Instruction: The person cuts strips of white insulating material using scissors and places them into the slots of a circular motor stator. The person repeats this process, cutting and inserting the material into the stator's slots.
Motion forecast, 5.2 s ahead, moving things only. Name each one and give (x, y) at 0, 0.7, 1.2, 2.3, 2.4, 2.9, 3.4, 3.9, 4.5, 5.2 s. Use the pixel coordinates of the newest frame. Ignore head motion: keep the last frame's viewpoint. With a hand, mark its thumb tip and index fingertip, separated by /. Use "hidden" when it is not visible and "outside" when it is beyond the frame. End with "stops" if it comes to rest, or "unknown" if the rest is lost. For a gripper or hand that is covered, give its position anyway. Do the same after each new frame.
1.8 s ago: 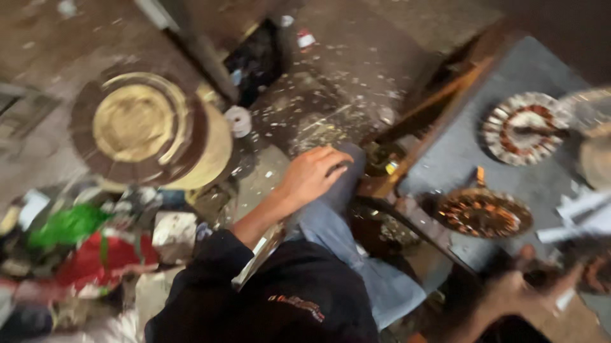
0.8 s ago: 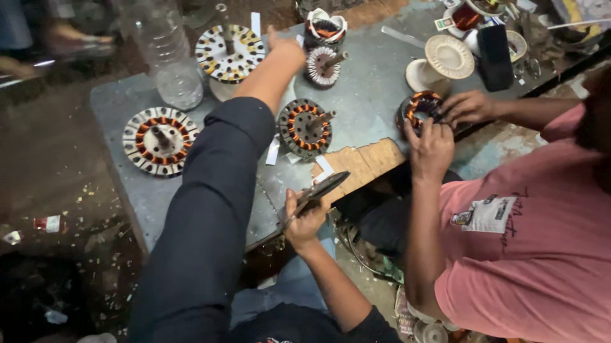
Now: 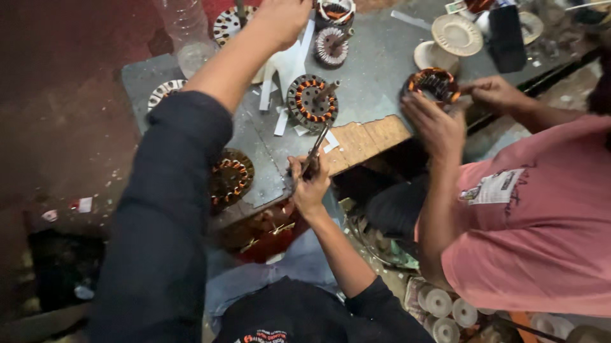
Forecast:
large steel scissors: (315, 152) (339, 65) (339, 72) (338, 289) (337, 291) (321, 278) (323, 279) (320, 276) (323, 272) (325, 266)
wide white insulation sheet: (289, 63) (288, 58) hidden (283, 207) (286, 212) (288, 218) (281, 218) (285, 214) (287, 214) (302, 215)
left hand: (295, 23)/(300, 12) (294, 36)/(300, 27) unknown
right hand: (292, 160)/(319, 147) (326, 97)/(348, 67) (305, 101)/(341, 72) (341, 333)/(343, 291) (343, 337)/(342, 295) (324, 327)/(325, 283) (325, 327)/(329, 280) (320, 322)/(327, 274) (319, 315)/(324, 269) (321, 307)/(327, 264)

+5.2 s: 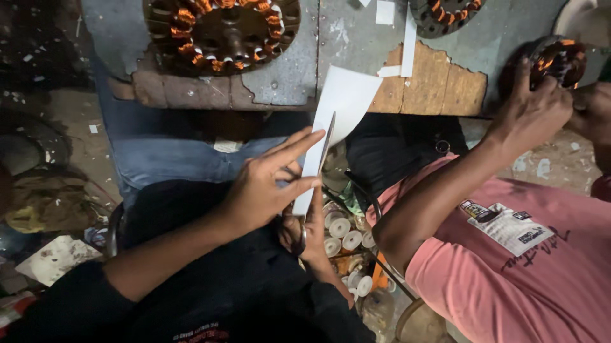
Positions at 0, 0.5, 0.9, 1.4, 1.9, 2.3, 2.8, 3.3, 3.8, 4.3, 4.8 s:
large steel scissors: (317, 179) (324, 176) (318, 177) (327, 183) (413, 51) (371, 65) (473, 82) (303, 188) (298, 175) (350, 100) (362, 29)
wide white insulation sheet: (342, 114) (347, 136) (335, 136) (334, 163) (376, 53) outside stops
narrow white insulation strip: (311, 167) (317, 169) (313, 174) (308, 173) (292, 136) (272, 123) (334, 86) (345, 88) (342, 93) (362, 65) (362, 65)
small white insulation piece: hidden hidden hidden hidden hidden hidden hidden hidden hidden (272, 107) (330, 130)
left hand: (314, 180)/(319, 128) (316, 194)/(321, 128) (313, 167)/(304, 168) (305, 174)/(297, 174) (291, 151)/(292, 144) (306, 125)/(310, 115) (296, 121)/(298, 105) (279, 110)/(282, 86) (271, 113)/(265, 79) (267, 114)/(273, 95) (297, 124)/(291, 91)
right hand: (291, 219)/(319, 176) (291, 218)/(322, 177) (291, 220)/(318, 180) (303, 211)/(332, 175) (369, 65)/(476, 8) (345, 96)/(409, 40) (450, 98)/(512, 97) (288, 225)/(305, 172) (283, 209)/(289, 159) (322, 144)/(357, 94) (335, 127)/(341, 118)

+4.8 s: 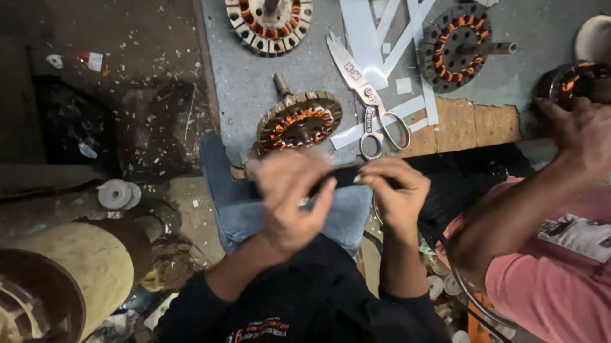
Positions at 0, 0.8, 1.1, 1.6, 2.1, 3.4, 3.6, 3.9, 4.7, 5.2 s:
large steel scissors: (368, 96) (368, 96) (368, 96) (368, 96) (368, 96) (368, 96) (368, 96) (368, 96) (379, 97) (429, 205)
brown stator with copper coils and shaft: (299, 124) (315, 153) (316, 156) (318, 158) (319, 159) (312, 177) (309, 147) (310, 145) (294, 130) (294, 130)
narrow white insulation strip: (380, 120) (380, 120) (380, 120) (380, 120) (380, 120) (380, 120) (380, 120) (380, 120) (380, 120) (365, 127)
small white insulation piece: (357, 178) (341, 159) (341, 160) (342, 159) (342, 160) (324, 170) hidden hidden hidden hidden
left hand: (328, 177)/(319, 157) (327, 165)/(323, 137) (328, 166)/(325, 140) (327, 163)/(325, 141) (329, 167)/(328, 141) (319, 178)/(300, 152) (309, 152)/(289, 120) (320, 160)/(309, 130) (355, 177)/(357, 145) (341, 167)/(345, 153)
right hand: (361, 175)/(363, 167) (344, 168)/(345, 161) (344, 167)/(343, 161) (344, 169)/(337, 158) (345, 177)/(337, 158) (324, 179)/(334, 158) (330, 147)/(349, 133) (329, 143)/(333, 143) (396, 146)/(399, 112) (399, 214)/(423, 193)

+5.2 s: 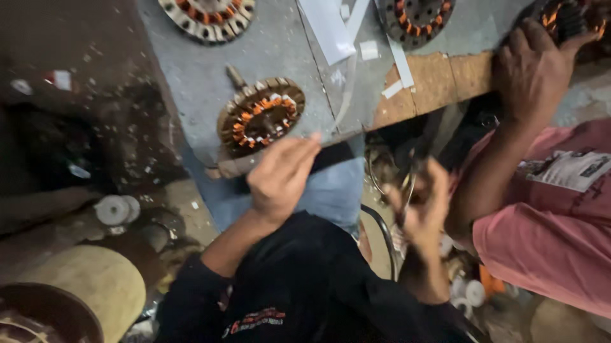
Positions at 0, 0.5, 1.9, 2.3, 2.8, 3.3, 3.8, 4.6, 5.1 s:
large steel scissors: (416, 176) (339, 203) (349, 70) stops
brown stator with copper coils and shaft: (261, 116) (261, 116) (276, 108) (293, 135) (293, 139) (294, 140) (290, 144) (306, 168) (295, 155)
narrow white insulation strip: (344, 100) (339, 127) (347, 107) stops
small white insulation piece: hidden hidden (345, 144) (319, 150) (305, 150) (300, 146) hidden hidden (294, 147)
left hand: (312, 151)/(313, 136) (298, 159)/(292, 142) (276, 123)/(252, 89) (299, 154)/(287, 123) (296, 156)/(290, 127) (292, 155)/(288, 126) (291, 154)/(285, 125) (305, 176)/(291, 158) (287, 151)/(249, 129)
right hand: (384, 190)/(406, 165) (335, 244)/(332, 189) (349, 149)/(356, 134) (320, 159)/(322, 158) (309, 152)/(309, 147) (304, 154)/(296, 147) (310, 163)/(289, 141) (304, 163)/(306, 149) (300, 153)/(305, 127)

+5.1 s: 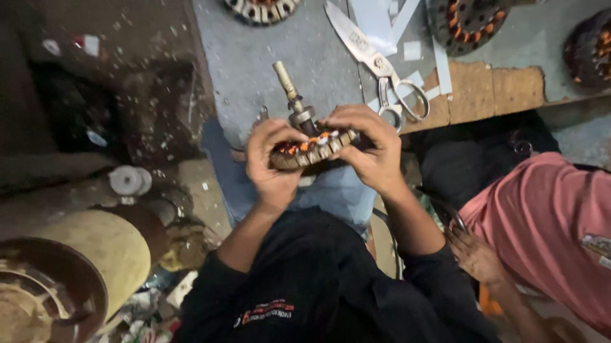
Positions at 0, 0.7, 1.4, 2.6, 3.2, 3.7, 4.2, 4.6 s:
large steel scissors: (381, 67) (381, 67) (413, 78) (377, 175) (375, 72) stops
brown stator with copper coils and shaft: (315, 148) (307, 105) (299, 95) (299, 95) (299, 95) (311, 107) (315, 120) (316, 122)
narrow white insulation strip: (393, 93) (393, 93) (387, 115) (359, 82) stops
small white insulation piece: hidden hidden hidden (326, 139) (347, 154) (353, 132) (328, 134) (319, 130)
left hand: (316, 143)/(281, 117) (318, 118)/(307, 96) (345, 158)/(353, 140) (325, 145)/(325, 129) (342, 157)/(337, 135) (309, 130)/(299, 97) (317, 143)/(305, 110) (312, 135)/(305, 112)
right hand: (328, 146)/(336, 120) (336, 113)/(333, 105) (433, 119)/(442, 74) (358, 197)/(367, 150) (362, 153)/(365, 138) (359, 136)/(363, 131) (330, 139)/(333, 135) (327, 139)/(320, 132)

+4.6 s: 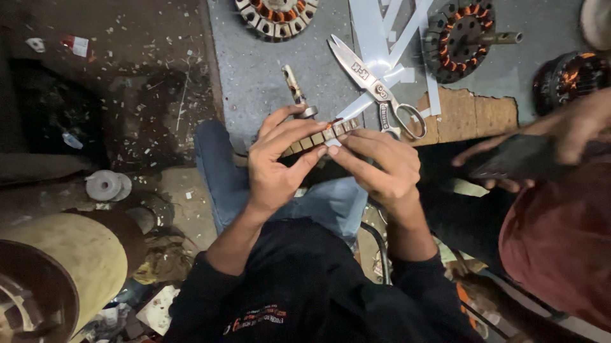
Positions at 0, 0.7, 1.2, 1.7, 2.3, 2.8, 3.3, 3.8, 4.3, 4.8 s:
large steel scissors: (379, 91) (379, 91) (379, 91) (379, 91) (379, 91) (379, 91) (379, 91) (379, 91) (379, 91) (379, 117)
brown stator with copper coils and shaft: (315, 138) (315, 138) (309, 138) (327, 143) (311, 141) (308, 172) (298, 176) (297, 145) (285, 142) (263, 147)
narrow white insulation strip: (368, 97) (368, 97) (368, 97) (368, 97) (368, 97) (368, 97) (368, 97) (368, 97) (368, 97) (351, 122)
small white insulation piece: (332, 143) (327, 146) (317, 157) hidden hidden hidden (307, 172) hidden hidden hidden
left hand: (322, 148)/(319, 125) (320, 150)/(313, 129) (308, 161)/(302, 139) (317, 173)/(312, 144) (305, 171)/(300, 143) (312, 200)/(298, 165) (303, 184)/(280, 161) (300, 167)/(287, 131) (288, 141)/(269, 120) (319, 175)/(322, 147)
right hand: (338, 152)/(334, 145) (333, 154)/(327, 147) (329, 162)/(317, 158) (342, 172)/(321, 167) (330, 173)/(310, 167) (317, 179)/(320, 155) (313, 180)/(319, 163) (314, 147)/(315, 148) (341, 142)/(342, 119) (385, 162)/(392, 115)

